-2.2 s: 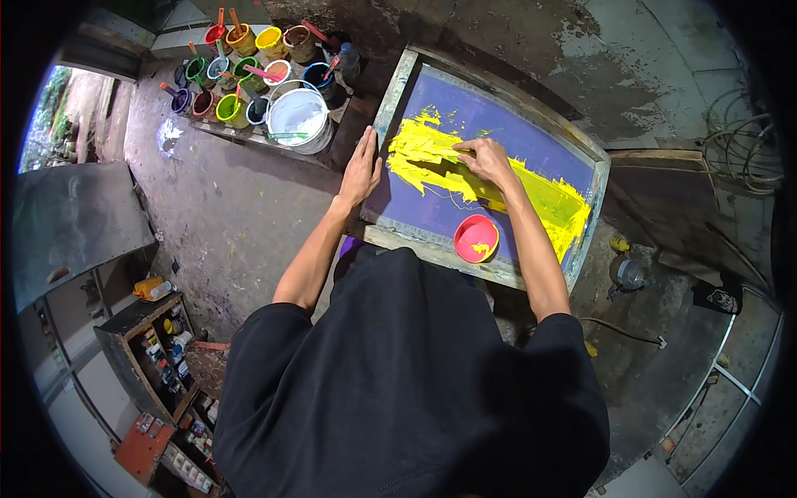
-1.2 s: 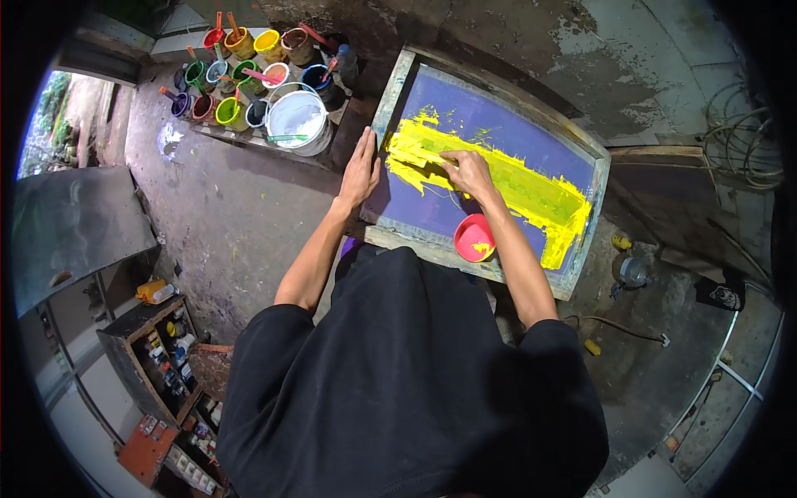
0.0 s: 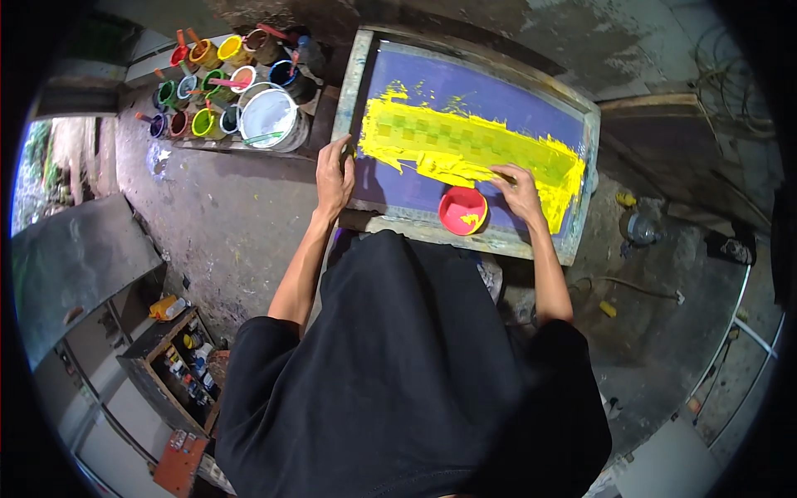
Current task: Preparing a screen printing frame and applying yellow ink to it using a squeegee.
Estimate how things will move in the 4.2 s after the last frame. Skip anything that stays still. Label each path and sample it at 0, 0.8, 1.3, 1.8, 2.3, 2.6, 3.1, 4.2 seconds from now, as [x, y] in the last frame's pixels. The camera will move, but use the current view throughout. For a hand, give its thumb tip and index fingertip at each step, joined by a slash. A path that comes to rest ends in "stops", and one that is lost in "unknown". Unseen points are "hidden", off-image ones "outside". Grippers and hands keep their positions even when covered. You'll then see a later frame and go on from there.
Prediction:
ink-coated spatula: [463, 169] [469, 173] [439, 155] [416, 152] [407, 163] [397, 161] [394, 159] [483, 198]
left hand: [347, 157]/[347, 137] [324, 162]/[316, 144] [342, 170]/[332, 144] [347, 172]/[339, 145] [343, 172]/[335, 147] [346, 170]/[338, 145] [345, 170]/[336, 145] [330, 162]/[328, 150]
right hand: [492, 183]/[490, 171] [500, 185]/[498, 174] [470, 160]/[470, 158] [442, 156]/[437, 149] [431, 174]/[428, 166] [421, 167]/[419, 161] [418, 168]/[415, 155] [514, 215]/[510, 200]

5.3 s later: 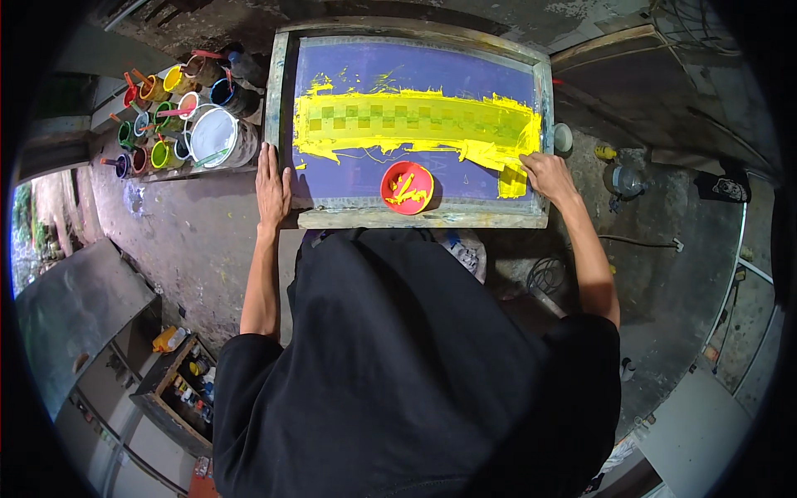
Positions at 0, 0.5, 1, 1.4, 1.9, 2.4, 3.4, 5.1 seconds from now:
ink-coated spatula: [497, 157] [498, 157] [476, 157] [471, 154] [450, 148] [426, 149] [458, 150] [383, 165]
right hand: [530, 169]/[525, 158] [538, 170]/[523, 155] [512, 170]/[496, 157] [510, 160]/[494, 148] [492, 153]/[475, 142] [468, 150]/[452, 139] [496, 153]/[487, 150] [425, 165]/[421, 162]

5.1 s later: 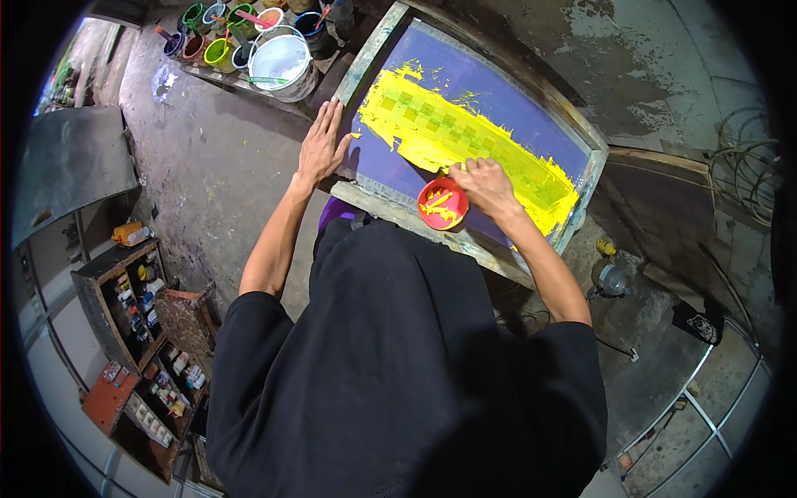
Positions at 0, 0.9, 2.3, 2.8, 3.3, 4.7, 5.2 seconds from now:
ink-coated spatula: [427, 158] [408, 159] [398, 147] [392, 149] [377, 127] [409, 109] [400, 118]
right hand: [465, 176]/[462, 171] [432, 187]/[434, 179] [426, 175]/[426, 174] [418, 169]/[419, 167] [402, 155]/[403, 149] [435, 130]/[430, 121] [428, 138]/[425, 131]

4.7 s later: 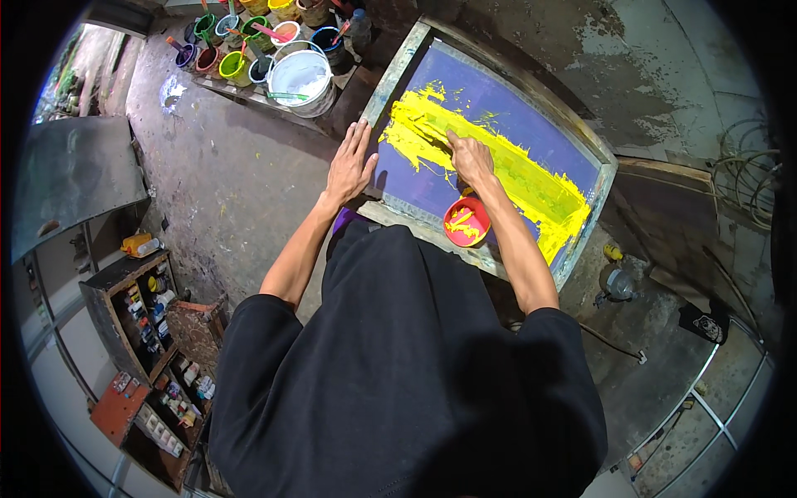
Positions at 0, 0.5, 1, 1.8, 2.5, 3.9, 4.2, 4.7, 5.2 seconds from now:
ink-coated spatula: [430, 128] [421, 137] [420, 143] [455, 102] [457, 139] [504, 150] [473, 138] [535, 147] [512, 136]
small red bowl: [467, 222] [467, 222] [467, 222] [467, 222] [467, 222] [439, 191] [420, 165] [397, 148] [386, 132]
right hand: [455, 149]/[450, 141] [449, 158]/[445, 151] [449, 163]/[445, 156] [478, 127]/[477, 116] [476, 158]/[479, 155] [501, 177]/[504, 179] [477, 171]/[480, 172] [527, 170]/[529, 174] [507, 164]/[511, 167]

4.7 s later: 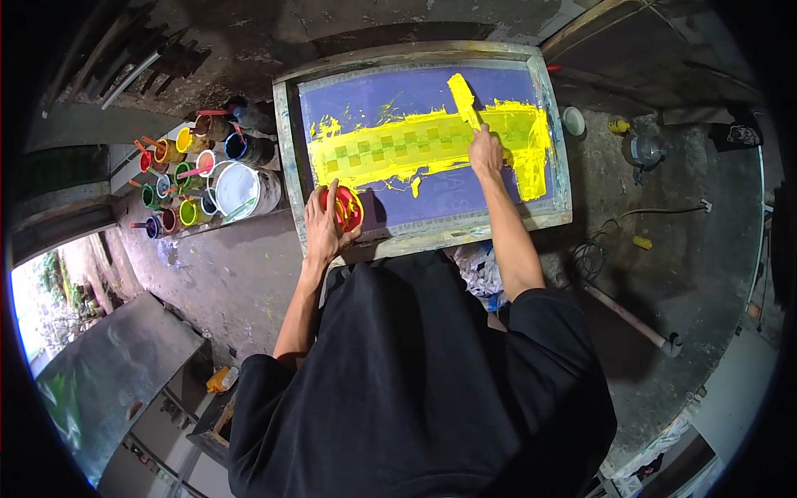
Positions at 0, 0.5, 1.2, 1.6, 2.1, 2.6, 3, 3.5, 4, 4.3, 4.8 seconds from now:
ink-coated spatula: [467, 105] [440, 113] [392, 155] [469, 155] [446, 162] [419, 178] [407, 178] [366, 174] [361, 154] [357, 138] [355, 161]
small red bowl: [341, 209] [324, 203] [329, 195] [360, 130] [421, 80] [421, 85] [425, 98] stops
left hand: [360, 226]/[336, 180] [345, 219]/[317, 177] [350, 211]/[319, 169] [374, 148]/[356, 99] [425, 101]/[430, 54] [436, 101]/[431, 58] [300, 189]/[278, 182] [309, 218]/[303, 215] unknown
right hand: [476, 130]/[481, 131] [454, 139]/[461, 138] [424, 179]/[425, 174] [479, 189]/[484, 187] [463, 197]/[467, 192] [445, 203]/[449, 196] [431, 205]/[435, 197] [393, 193]/[398, 187] [386, 165]/[395, 162] [386, 154]/[395, 151] [379, 160]/[388, 156]

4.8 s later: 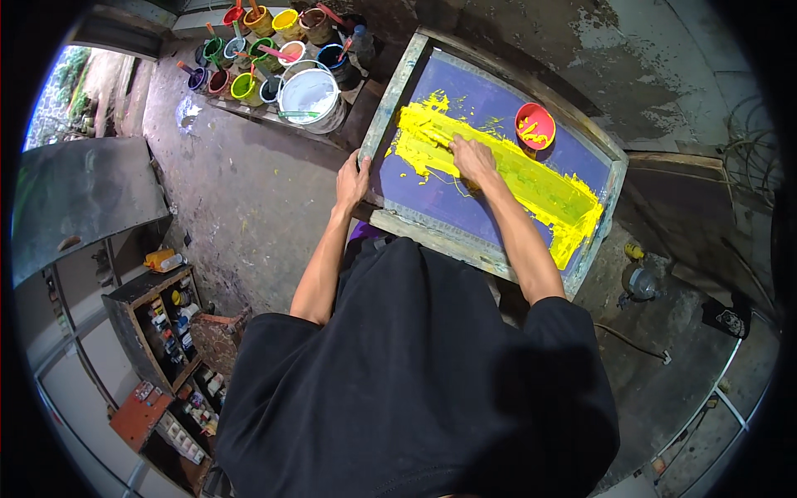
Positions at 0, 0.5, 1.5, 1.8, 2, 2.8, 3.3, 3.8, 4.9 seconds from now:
ink-coated spatula: [430, 132] [439, 156] [437, 172] [434, 177] [421, 182] [410, 184] [532, 148] [546, 154] [539, 125]
left hand: [366, 157]/[358, 151] [368, 157]/[361, 151] [366, 156]/[360, 150] [368, 156]/[362, 150] [368, 156]/[361, 150] [365, 156]/[364, 150] [356, 156]/[356, 150] [358, 153]/[357, 148] [513, 141]/[520, 95]
right hand: [452, 145]/[460, 147] [462, 170]/[469, 168] [463, 190]/[468, 184] [460, 194]/[467, 190] [449, 197]/[456, 193] [437, 200]/[440, 188] [535, 189]/[542, 179] [558, 187]/[561, 181] [534, 164]/[541, 160]

